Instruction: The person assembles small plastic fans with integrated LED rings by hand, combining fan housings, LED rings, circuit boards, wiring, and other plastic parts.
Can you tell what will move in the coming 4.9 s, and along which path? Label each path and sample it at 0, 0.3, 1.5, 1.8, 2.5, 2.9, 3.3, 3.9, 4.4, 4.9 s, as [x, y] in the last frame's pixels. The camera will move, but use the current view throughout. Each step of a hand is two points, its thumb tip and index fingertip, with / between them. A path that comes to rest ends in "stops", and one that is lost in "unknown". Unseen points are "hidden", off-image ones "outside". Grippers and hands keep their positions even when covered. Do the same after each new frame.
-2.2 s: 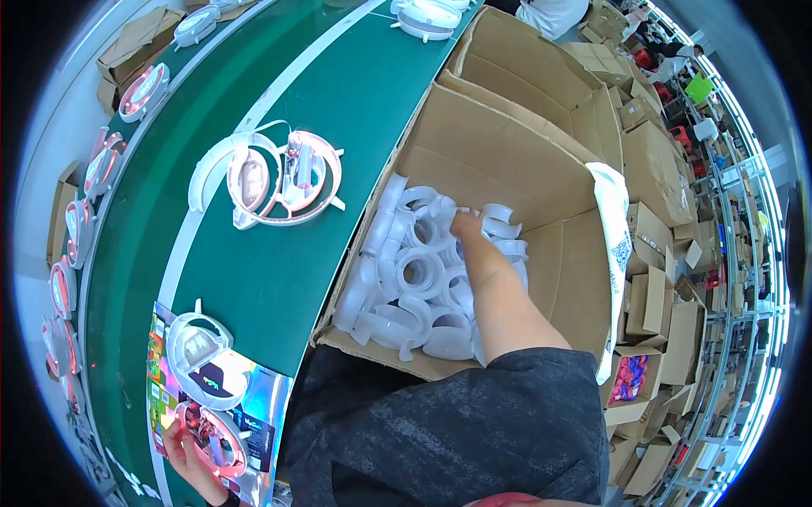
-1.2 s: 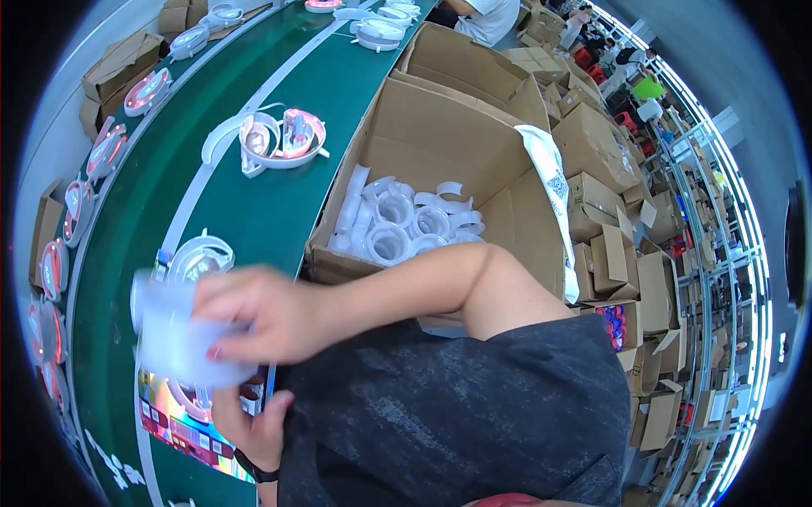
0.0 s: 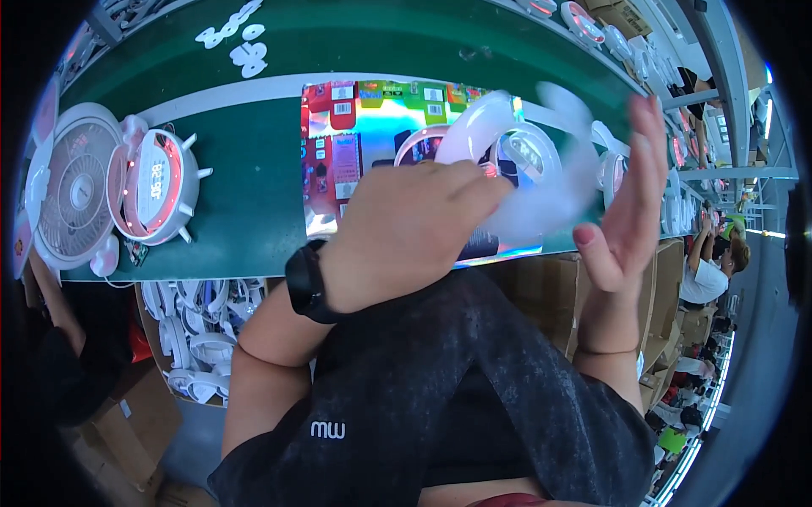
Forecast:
pink-lit LED ring housing: [429, 150] [443, 186] [451, 186] [453, 183] [471, 218] [478, 235] [484, 238] [483, 230] [483, 231] [491, 243]
translucent C-shaped diffuser: [520, 165] [492, 156] [446, 169] [448, 171] [483, 222] [496, 230] [497, 232] [496, 225] [495, 233] [497, 246]
left hand: [465, 215]/[498, 190] [438, 231]/[416, 128] [434, 226]/[400, 152] [435, 226]/[401, 154] [463, 164]/[471, 160] [462, 178]/[471, 176] [454, 201]/[458, 172] [461, 186]/[476, 152] [466, 194]/[467, 160] [473, 180]/[476, 193]
right hand: [579, 216]/[624, 128] [515, 220]/[500, 195] [460, 227]/[444, 204] [456, 232]/[442, 212] [531, 203]/[512, 205] [507, 214]/[503, 204] [516, 220]/[518, 203] [512, 209]/[512, 194] [515, 197]/[508, 192] [523, 211]/[513, 205]

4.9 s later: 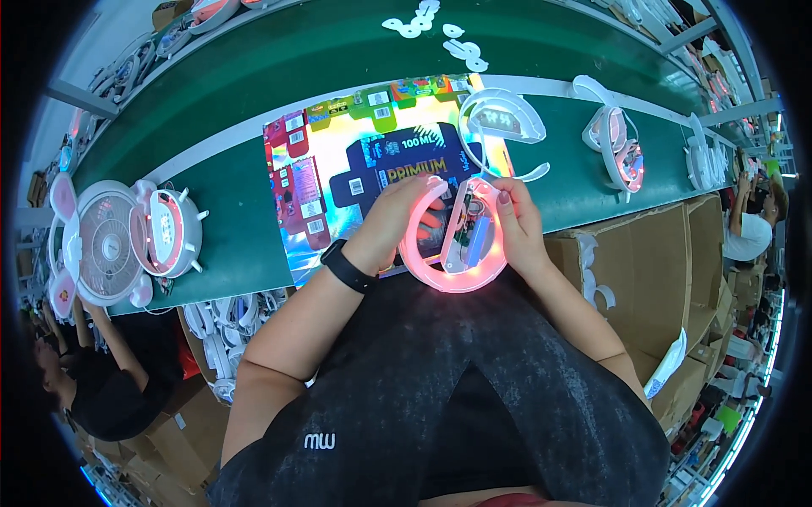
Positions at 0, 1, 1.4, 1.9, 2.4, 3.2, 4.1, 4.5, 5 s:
pink-lit LED ring housing: [462, 233] [454, 237] [460, 243] [446, 161] [363, 44] [455, 21] stops
white housing cover with display: [502, 123] [502, 123] [502, 123] [510, 120] [438, 52] [505, 9] stops
translucent C-shaped diffuser: [454, 238] [447, 241] [453, 248] [437, 165] [354, 50] [455, 28] stops
pink-lit LED ring housing: [624, 158] [624, 158] [624, 158] [624, 158] [624, 158] [612, 168] [501, 152] [464, 165] [389, 208]
white housing cover with display: [604, 123] [604, 123] [604, 123] [604, 123] [604, 123] [597, 114] [549, 120] [523, 122] [483, 146]
left hand: [427, 173]/[441, 184] [418, 173]/[426, 165] [454, 214]/[431, 198] [352, 110]/[372, 136] [274, 34]/[292, 54] [612, 186]/[593, 140] [464, 124]/[475, 80] [413, 142]/[430, 96] [361, 166]/[380, 137]
right hand: [497, 193]/[489, 188] [479, 216]/[486, 186] [474, 217]/[482, 185] [501, 186]/[505, 172] [437, 114]/[437, 100] [595, 194]/[604, 186] [600, 113]/[599, 109] [564, 105]/[565, 104] [545, 142]/[548, 117]

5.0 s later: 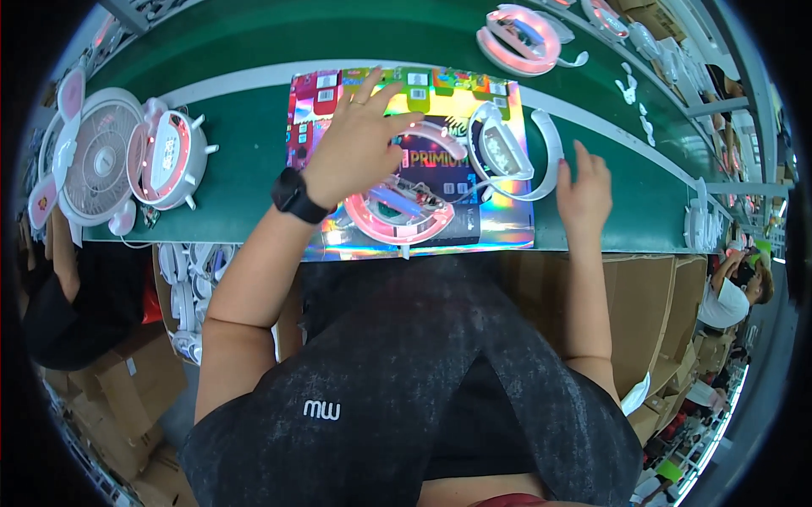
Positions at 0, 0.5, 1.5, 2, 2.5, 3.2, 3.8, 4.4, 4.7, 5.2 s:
pink-lit LED ring housing: [403, 190] [391, 186] [385, 210] [385, 210] [384, 209] [386, 204] [396, 165] [398, 154] [405, 156] [405, 156]
translucent C-shaped diffuser: hidden hidden hidden hidden hidden hidden hidden [579, 326] [618, 302] [656, 283]
left hand: [388, 140]/[414, 117] [431, 215]/[432, 202] [427, 215]/[432, 206] [424, 215]/[429, 203] [425, 211]/[430, 203] [427, 212]/[430, 203] [397, 129]/[412, 121] [364, 88]/[371, 80] [343, 97]/[352, 88] [392, 121]/[398, 91]
right hand: [564, 165]/[573, 143] [447, 227]/[450, 216] [445, 222]/[447, 215] [444, 224]/[449, 218] [445, 226]/[449, 218] [445, 241]/[447, 220] [529, 341]/[542, 347] [579, 324]/[575, 329] [632, 315]/[626, 311] [656, 326]/[658, 316]

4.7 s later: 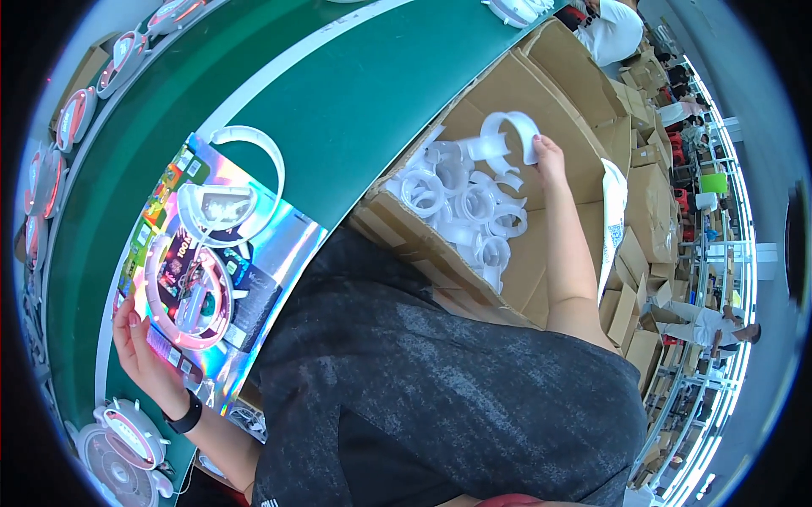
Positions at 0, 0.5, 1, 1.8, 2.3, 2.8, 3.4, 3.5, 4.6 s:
pink-lit LED ring housing: [190, 292] [190, 292] [190, 292] [190, 292] [200, 292] [194, 296] [188, 315] [190, 317] [203, 329]
translucent C-shaped diffuser: [510, 138] [497, 108] [170, 485] [118, 338] [141, 347] [147, 353] [155, 360] [160, 354] [161, 362]
left hand: [126, 316]/[127, 298] [143, 309]/[130, 282] [199, 353]/[176, 334] [177, 314]/[134, 317] [240, 330]/[166, 307] [245, 321]/[176, 309] [254, 333]/[191, 323] [260, 341]/[198, 329] [200, 296]/[179, 276]
right hand: [534, 135]/[526, 136] [546, 141]/[535, 131] [285, 367]/[263, 351] [204, 371]/[155, 304] [232, 311]/[197, 315] [236, 319]/[205, 317] [257, 338]/[225, 339] [264, 340]/[234, 340] [249, 252]/[251, 253]

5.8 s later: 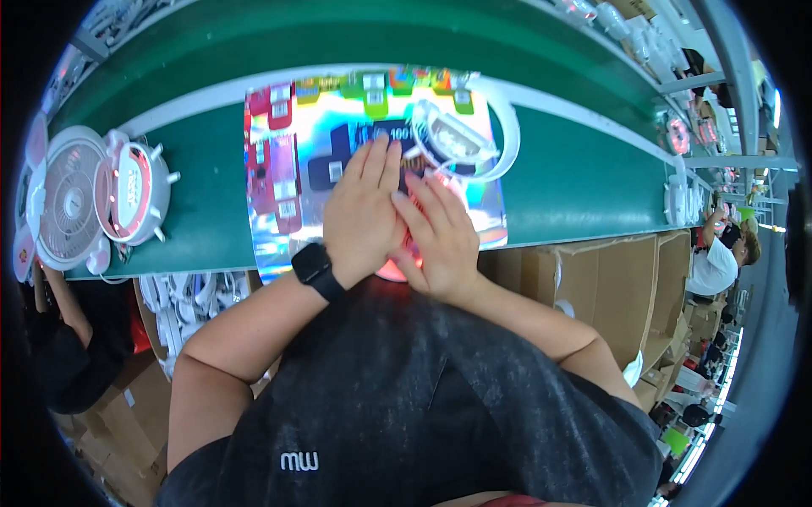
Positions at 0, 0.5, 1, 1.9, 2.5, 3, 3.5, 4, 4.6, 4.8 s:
pink-lit LED ring housing: [412, 226] [422, 241] [439, 242] [590, 34] stops
translucent C-shaped diffuser: [409, 234] [415, 245] [433, 251] [602, 66] stops
pink-lit LED ring housing: hidden hidden outside outside outside [368, 157] [339, 178] [326, 195] [332, 199] [334, 201]
white housing cover with display: hidden hidden outside outside outside [452, 134] stops
left hand: [398, 204]/[398, 153] [391, 169]/[394, 186] [398, 162]/[397, 176] [360, 170]/[349, 143] [362, 171]/[347, 138] [325, 190]/[344, 162] [363, 193]/[367, 148] [387, 200]/[386, 184] [382, 209]/[383, 189] [384, 209]/[382, 198]
right hand: [392, 252]/[398, 198] [428, 280]/[420, 274] [407, 291]/[409, 264] outside [389, 30]/outside [472, 176]/[477, 128] [428, 184]/[429, 161] [403, 204]/[409, 178] [404, 193]/[404, 186] [404, 196]/[404, 190]

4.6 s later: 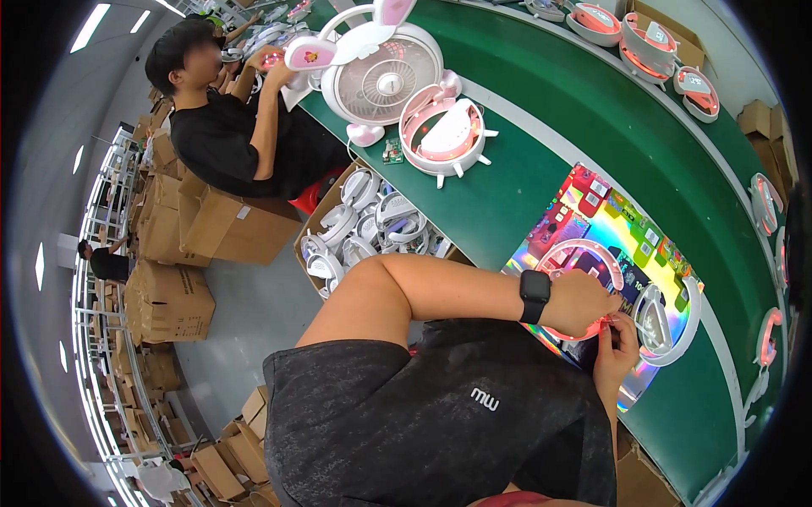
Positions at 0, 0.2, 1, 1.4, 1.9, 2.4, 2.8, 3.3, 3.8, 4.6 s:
pink-lit LED ring housing: [577, 289] [576, 291] [567, 296] [567, 298] [564, 296] [562, 297] [565, 287] [563, 278] [602, 312] [602, 312]
bunch of translucent C-shaped diffusers: hidden hidden hidden hidden hidden hidden hidden [554, 450] [626, 497] outside
left hand: [587, 321]/[599, 310] [587, 322]/[592, 313] [585, 319]/[594, 304] [582, 317]/[591, 313] [582, 316]/[592, 312] [579, 314]/[587, 311] [583, 283]/[589, 283] [586, 272]/[598, 273] [647, 393]/[686, 378] [617, 504]/[628, 490]
right hand: [605, 323]/[610, 319] [604, 325]/[608, 322] [590, 334]/[595, 329] [591, 335]/[597, 331] [592, 334]/[596, 330] [583, 346]/[591, 337] [625, 503]/[623, 504] [559, 450]/[559, 455] outside/[644, 503] outside

